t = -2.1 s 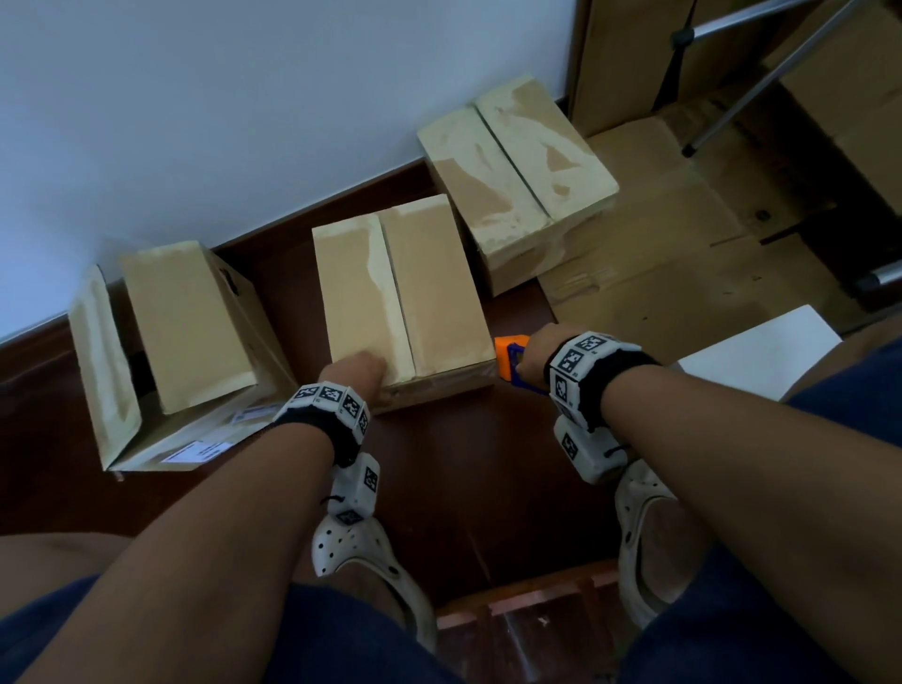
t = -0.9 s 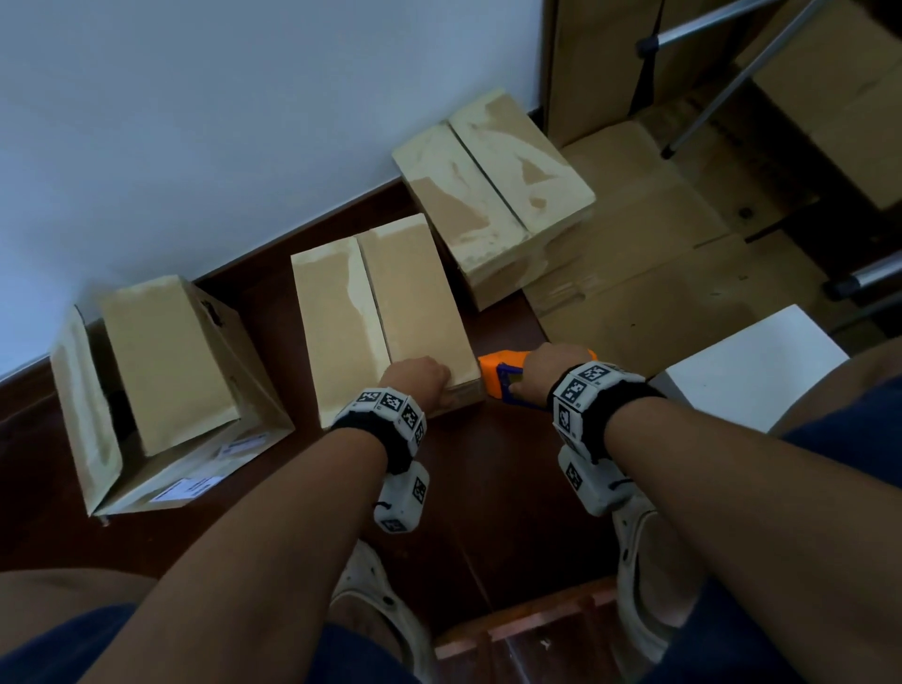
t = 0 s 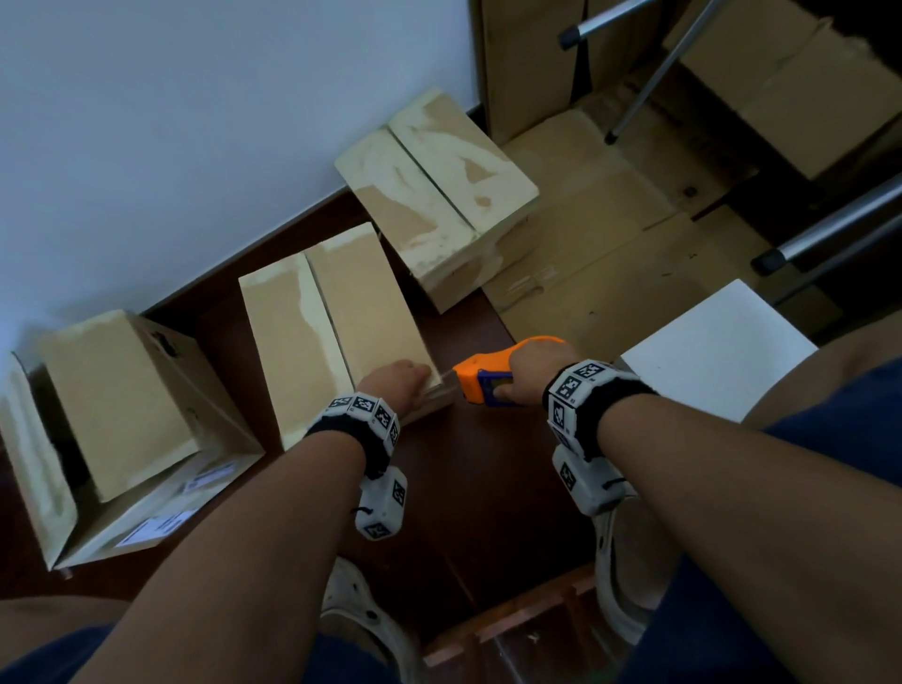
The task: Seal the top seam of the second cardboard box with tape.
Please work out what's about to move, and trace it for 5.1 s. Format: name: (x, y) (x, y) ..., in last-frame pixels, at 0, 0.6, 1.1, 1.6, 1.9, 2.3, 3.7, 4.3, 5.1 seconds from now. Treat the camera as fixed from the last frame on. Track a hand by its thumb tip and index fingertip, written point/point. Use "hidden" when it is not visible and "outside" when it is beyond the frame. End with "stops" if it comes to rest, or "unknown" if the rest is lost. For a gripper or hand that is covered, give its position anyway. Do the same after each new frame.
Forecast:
closed cardboard box with a pale stripe along its seam: (338, 333) (337, 334) (333, 332) (334, 331) (339, 336) (338, 333) (338, 335) (330, 335) (345, 370)
orange and blue tape dispenser: (500, 375) (497, 372) (475, 375) (496, 361) (507, 365) (509, 364) (504, 364) (491, 369) (480, 345)
left hand: (420, 396)/(417, 381) (429, 394)/(417, 383) (430, 394)/(421, 385) (435, 397)/(418, 384) (445, 384)/(438, 360) (448, 389)/(446, 365) (446, 364)/(450, 341) (439, 362)/(427, 330) (364, 434)/(368, 367)
right hand: (497, 388)/(532, 386) (492, 383)/(522, 370) (473, 378)/(502, 378) (484, 351)/(510, 365) (496, 356)/(525, 376) (502, 356)/(534, 377) (499, 358)/(534, 379) (485, 362)/(521, 376) (469, 340)/(502, 368)

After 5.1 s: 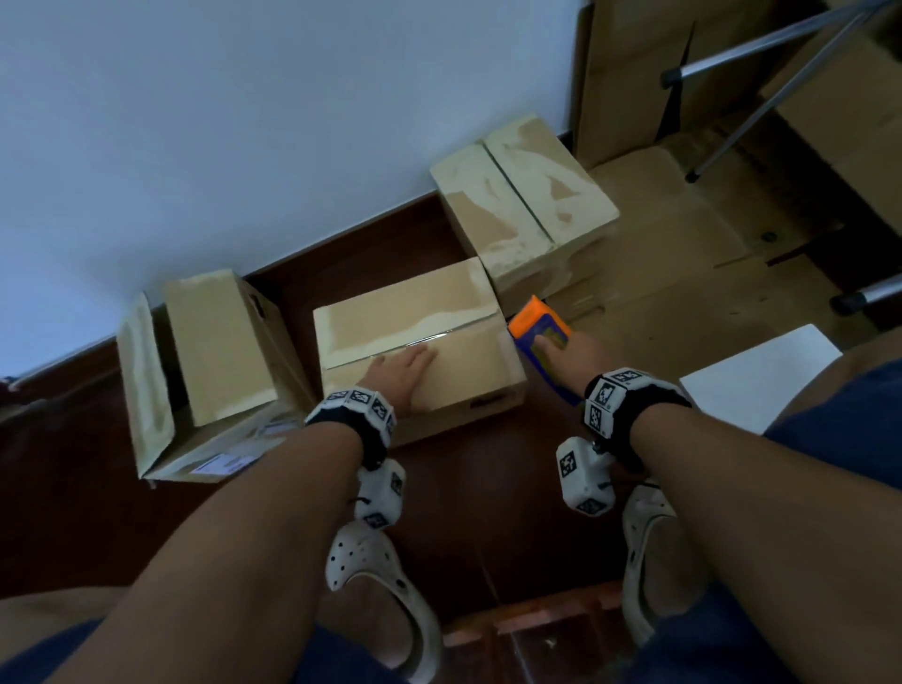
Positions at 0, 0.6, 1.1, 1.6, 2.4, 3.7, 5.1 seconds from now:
closed cardboard box with a pale stripe along its seam: (419, 346) (422, 355) (421, 348) (427, 314) stops
orange and blue tape dispenser: (545, 343) (550, 352) (541, 356) (515, 350) (471, 427) (445, 412) (411, 403)
left hand: (424, 408)/(436, 349) (384, 406)/(439, 387) (467, 417)/(453, 361) (449, 387)/(443, 340) (422, 404)/(429, 400) (359, 408)/(363, 410) (370, 413)/(366, 408)
right hand: (536, 337)/(564, 366) (545, 345)/(574, 373) (535, 351)/(562, 377) (509, 347)/(540, 368) (455, 423)/(499, 433) (435, 417)/(475, 410) (411, 390)/(423, 403)

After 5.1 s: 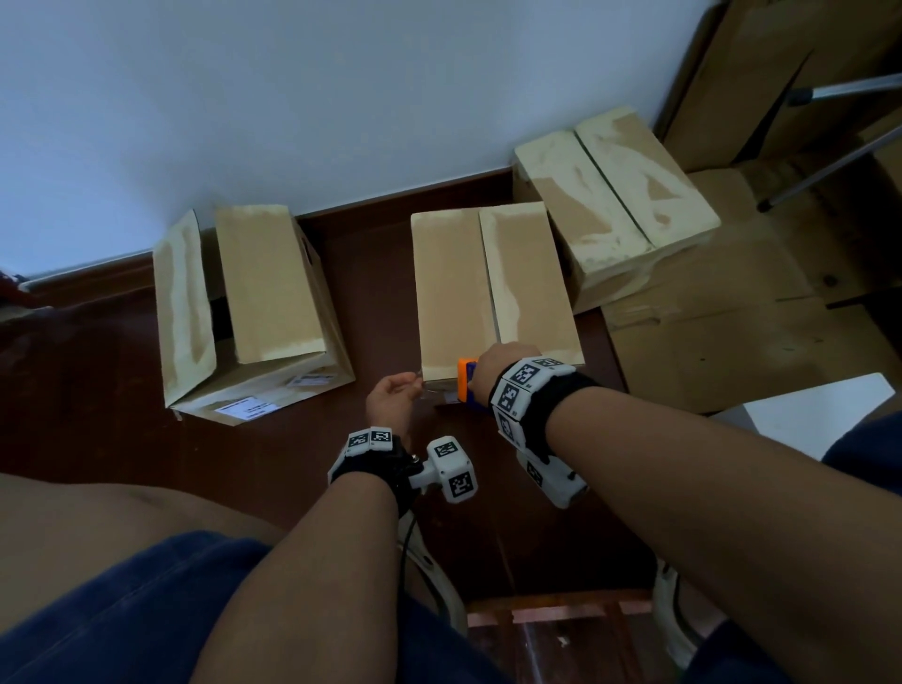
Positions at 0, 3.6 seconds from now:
right hand: (479, 368)/(497, 384) (469, 376)/(481, 372)

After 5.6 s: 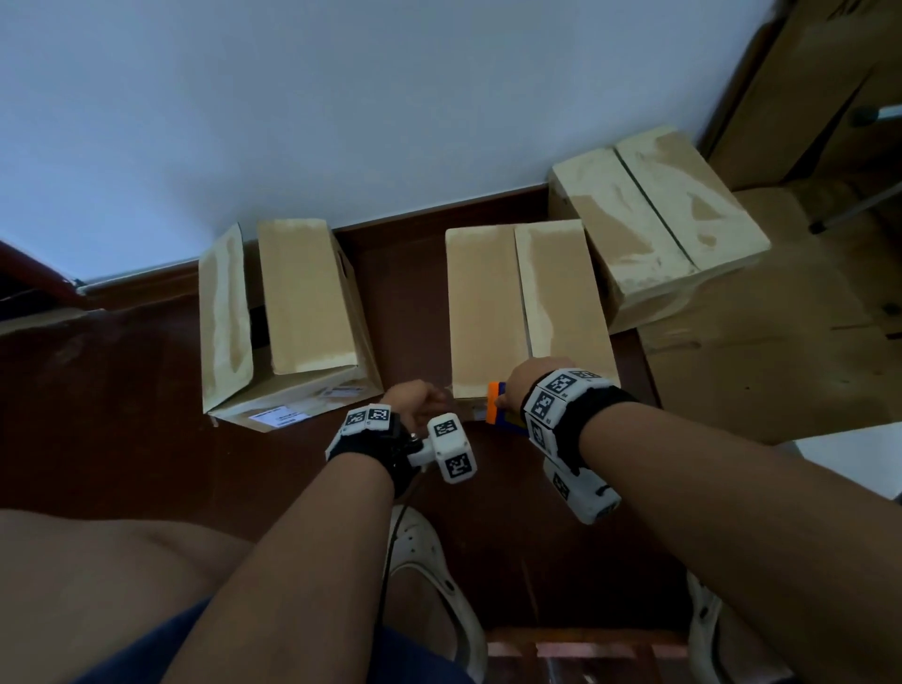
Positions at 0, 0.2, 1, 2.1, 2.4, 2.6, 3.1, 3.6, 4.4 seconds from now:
orange and blue tape dispenser: (507, 403) (507, 403) (508, 405) (540, 412) (544, 412) (561, 411) (672, 399) (679, 398) (662, 388)
left hand: (441, 400)/(448, 404) (454, 383)/(460, 390) (454, 403)/(461, 403) (479, 399)/(477, 385) (479, 399)/(474, 383) (478, 399)/(473, 382) (475, 400)/(471, 382) (476, 399)/(474, 384) (504, 401)/(478, 384)
right hand: (505, 401)/(520, 396) (498, 393)/(525, 402) (500, 404)/(519, 405) (533, 415)/(567, 413) (538, 421)/(570, 409) (561, 421)/(597, 415) (662, 414)/(700, 409) (682, 402)/(713, 415) (660, 388)/(686, 402)

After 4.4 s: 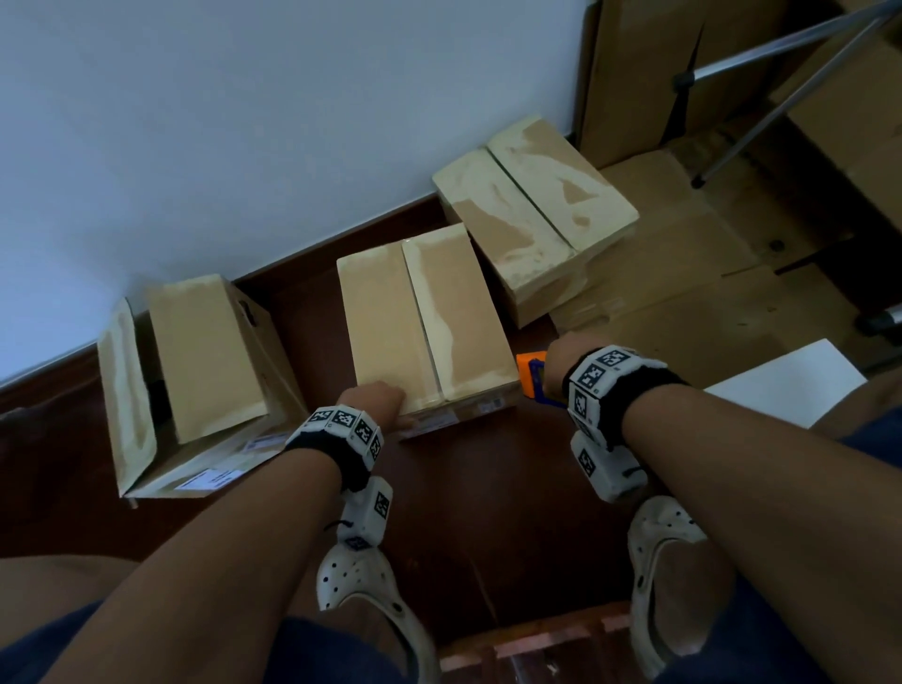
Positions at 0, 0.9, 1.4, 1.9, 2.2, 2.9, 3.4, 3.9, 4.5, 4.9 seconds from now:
closed cardboard box with a pale stripe along its seam: (426, 326) (428, 317) (409, 321) (410, 321) (410, 322) (404, 321) stops
orange and blue tape dispenser: (547, 377) (551, 377) (535, 393) (542, 385) (542, 385) (520, 382) (509, 381) (508, 379) (520, 381) (512, 377)
left hand: (416, 417)/(391, 406) (494, 396)/(477, 379) (463, 403)/(449, 385) (475, 395)/(462, 382) (475, 396)/(463, 382) (474, 397)/(465, 384) (479, 401)/(474, 379) (477, 402)/(472, 380) stops
right hand: (547, 376)/(568, 386) (557, 377)/(578, 387) (536, 401)/(568, 399) (545, 400)/(575, 396) (546, 400)/(575, 394) (521, 384)/(548, 380) (513, 369)/(527, 376) (510, 373)/(529, 375) (520, 386)/(552, 387) (511, 370)/(527, 383)

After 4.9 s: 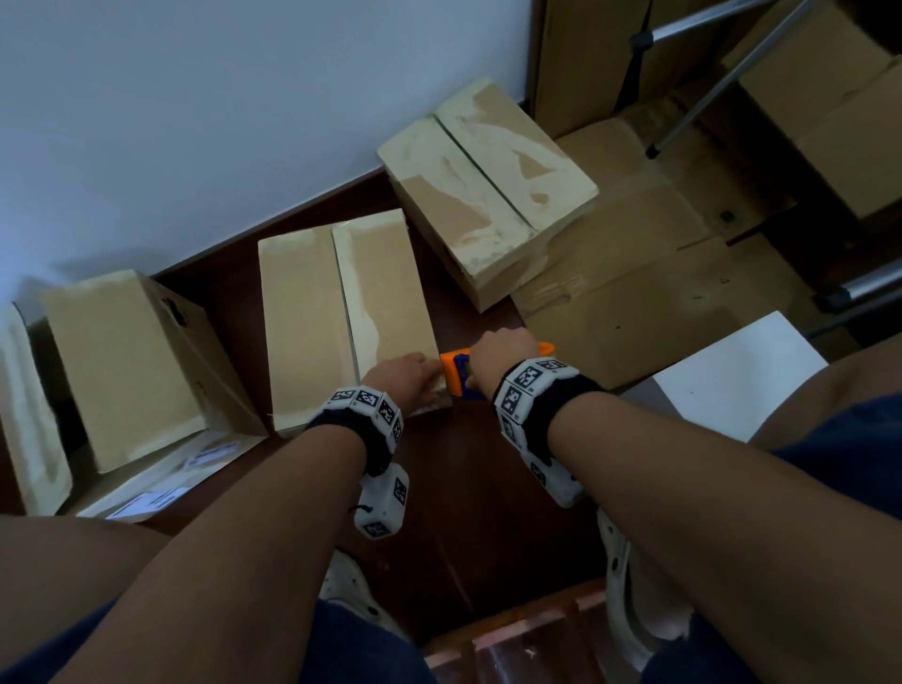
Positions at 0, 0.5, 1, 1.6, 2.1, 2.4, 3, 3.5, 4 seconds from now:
orange and blue tape dispenser: (476, 369) (491, 353) (439, 283) (351, 310) stops
left hand: (437, 393)/(430, 378) (441, 394)/(430, 376) (358, 350)/(354, 365) (283, 382)/(286, 396) (332, 396)/(327, 414) (340, 395)/(333, 404) (379, 409)/(377, 402) stops
right hand: (475, 363)/(492, 376) (483, 352)/(513, 357) (456, 313)/(456, 287) (403, 313)/(388, 315) (411, 385)/(390, 389) (414, 378)/(406, 373) (454, 388)/(446, 382) (451, 390)/(457, 347) (436, 382)/(432, 395)

